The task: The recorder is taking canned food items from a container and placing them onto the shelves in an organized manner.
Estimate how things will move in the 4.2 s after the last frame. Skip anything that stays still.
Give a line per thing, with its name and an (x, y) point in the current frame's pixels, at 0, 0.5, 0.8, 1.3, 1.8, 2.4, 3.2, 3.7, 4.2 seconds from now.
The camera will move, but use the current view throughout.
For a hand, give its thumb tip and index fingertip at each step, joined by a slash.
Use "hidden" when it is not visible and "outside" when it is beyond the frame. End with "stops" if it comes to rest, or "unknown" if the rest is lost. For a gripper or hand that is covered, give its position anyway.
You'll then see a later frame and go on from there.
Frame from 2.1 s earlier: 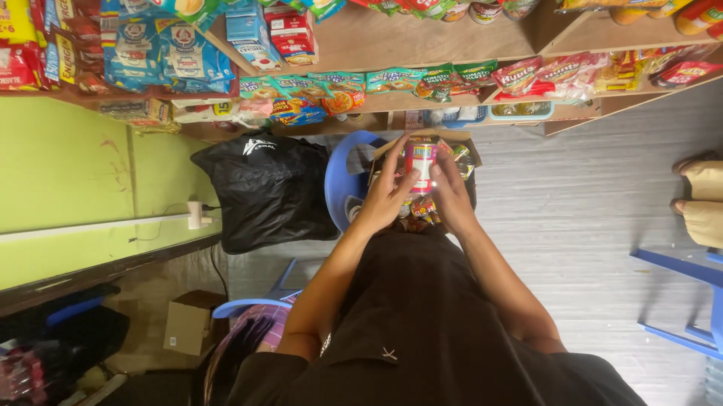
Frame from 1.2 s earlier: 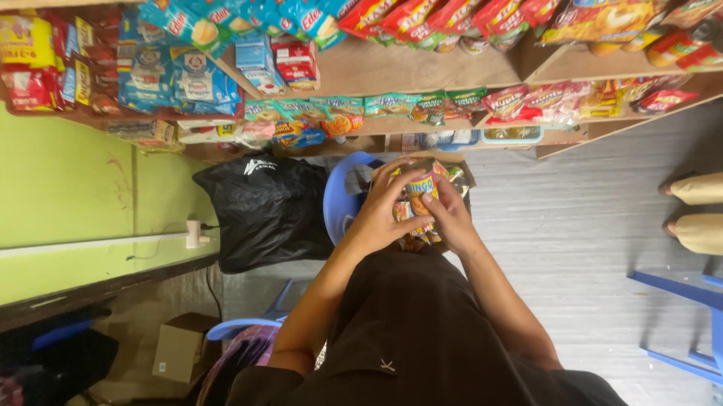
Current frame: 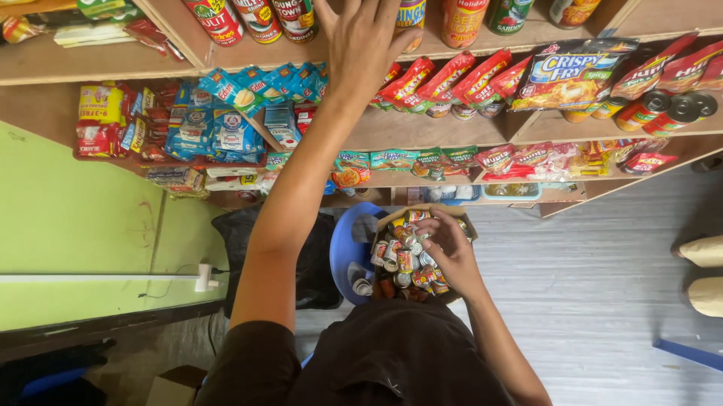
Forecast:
red, white and yellow sardine can: hidden hidden hidden hidden (420, 275) (420, 278) (417, 277) (422, 273) (422, 247)
right hand: (424, 244)/(431, 211) (415, 248)/(419, 217) (431, 244)/(431, 227) (440, 277)/(443, 281) (420, 271)/(432, 265) (421, 273)/(431, 266) (421, 268)/(432, 272) (423, 268)/(435, 267) (442, 244)/(425, 247)

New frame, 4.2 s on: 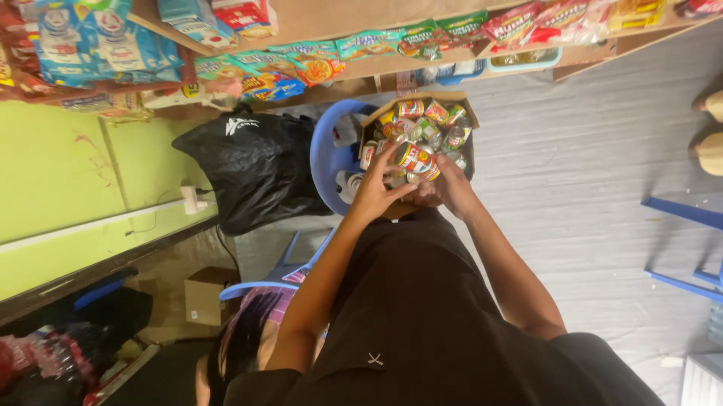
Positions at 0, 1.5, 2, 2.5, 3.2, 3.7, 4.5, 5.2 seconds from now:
Holiday Carne Norte can: hidden hidden hidden hidden hidden hidden (403, 131) (387, 143)
right hand: (442, 155)/(422, 158) (419, 176)/(416, 146) (424, 171)/(421, 143) (419, 161)/(412, 148) (405, 198)/(405, 196) (400, 164)/(405, 158) (396, 135)/(413, 126) (389, 167)/(399, 150)

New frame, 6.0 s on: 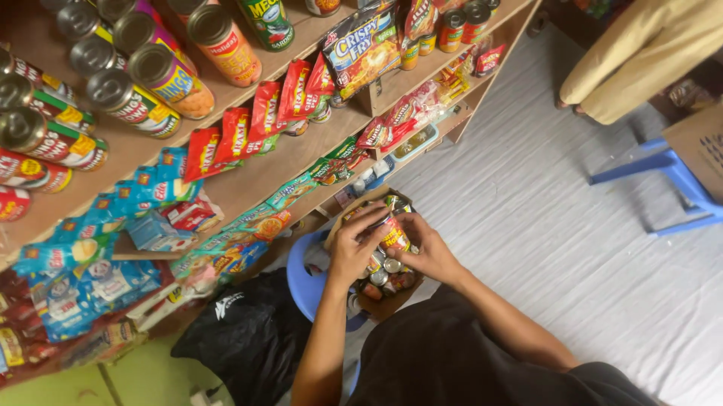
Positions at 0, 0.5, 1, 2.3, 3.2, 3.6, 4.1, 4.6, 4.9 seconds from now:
Holiday Carne Norte can: (390, 232) (467, 156) (486, 101) outside hidden hidden hidden hidden hidden
left hand: (388, 227)/(387, 209) (410, 163)/(414, 164) (507, 111)/(461, 73) (450, 155)/(428, 139) (410, 194)/(392, 184) (372, 255)/(370, 254) (364, 270)/(352, 271) (376, 272)/(354, 280) (373, 272)/(364, 279)
right hand: (389, 253)/(392, 221) (474, 175)/(468, 146) (495, 134)/(486, 89) outside unknown

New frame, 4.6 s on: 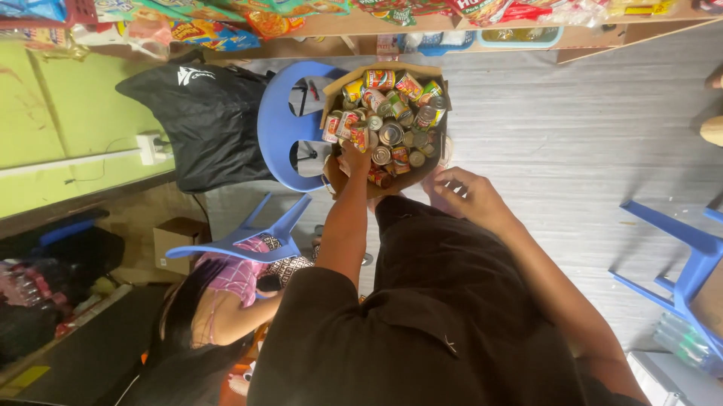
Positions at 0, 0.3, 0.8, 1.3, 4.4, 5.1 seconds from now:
red and yellow corned beef can: (359, 138) (360, 138) (358, 131) (393, 126) hidden hidden
left hand: (372, 147)/(346, 139) (370, 146)/(357, 145) (372, 139)/(355, 133) (406, 140)/(381, 131) (494, 151)/(476, 114) (353, 131)/(344, 123)
right hand: (438, 190)/(437, 181) (435, 191)/(435, 183) (434, 193)/(431, 184) (443, 168)/(441, 152) unknown

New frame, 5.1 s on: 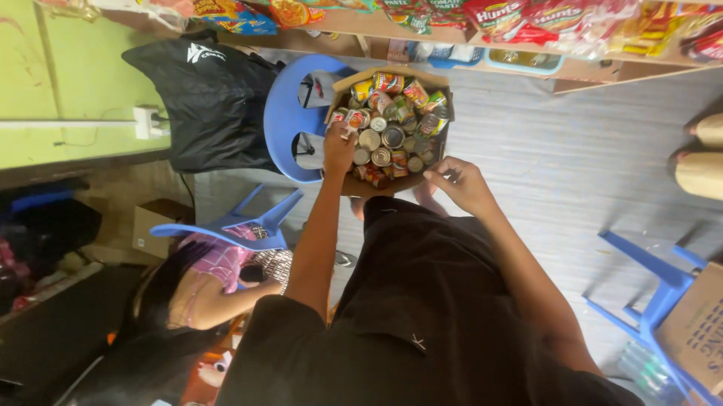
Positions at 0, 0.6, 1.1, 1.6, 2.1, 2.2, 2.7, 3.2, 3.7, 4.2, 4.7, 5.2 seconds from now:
white Century Tuna can: (357, 120) (372, 108) (469, 135) (589, 166) (663, 186) (668, 185) outside outside outside outside hidden hidden
left hand: (354, 132)/(345, 123) (374, 120)/(359, 103) (443, 133)/(440, 105) (554, 137)/(571, 115) (614, 150)/(636, 118) (604, 147)/(624, 117) (560, 139)/(562, 148) (531, 135)/(531, 134) (541, 145)/(540, 140) (543, 139)/(544, 134) (468, 141)/(467, 150) (383, 151)/(380, 147)
right hand: (429, 176)/(433, 179) (435, 168)/(437, 159) (453, 166)/(469, 121) (553, 182)/(571, 138) (593, 199)/(620, 143) (598, 198)/(631, 139) outside outside outside outside outside (455, 164)/(454, 156)

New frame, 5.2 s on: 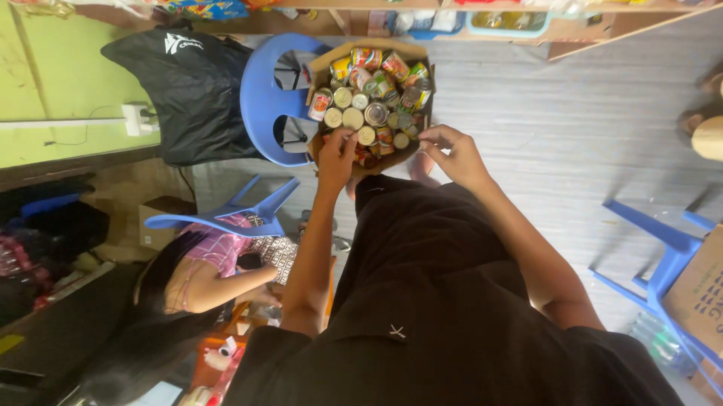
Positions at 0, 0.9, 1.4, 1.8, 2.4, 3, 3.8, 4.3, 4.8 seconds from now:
white tuna can with orange picture: hidden hidden (366, 122) (444, 138) (516, 141) (533, 111) outside outside hidden
left hand: (354, 137)/(352, 134) (355, 145)/(344, 124) (368, 132)/(358, 110) (441, 150)/(442, 104) (503, 159)/(516, 111) (537, 136)/(531, 72) (523, 108)/(508, 50) (530, 110)/(520, 58) (421, 117)/(418, 105)
right hand: (424, 145)/(423, 137) (379, 160)/(381, 153) (403, 153)/(403, 133) (438, 158)/(450, 117) (494, 155)/(534, 121) (525, 136)/(553, 96) unknown

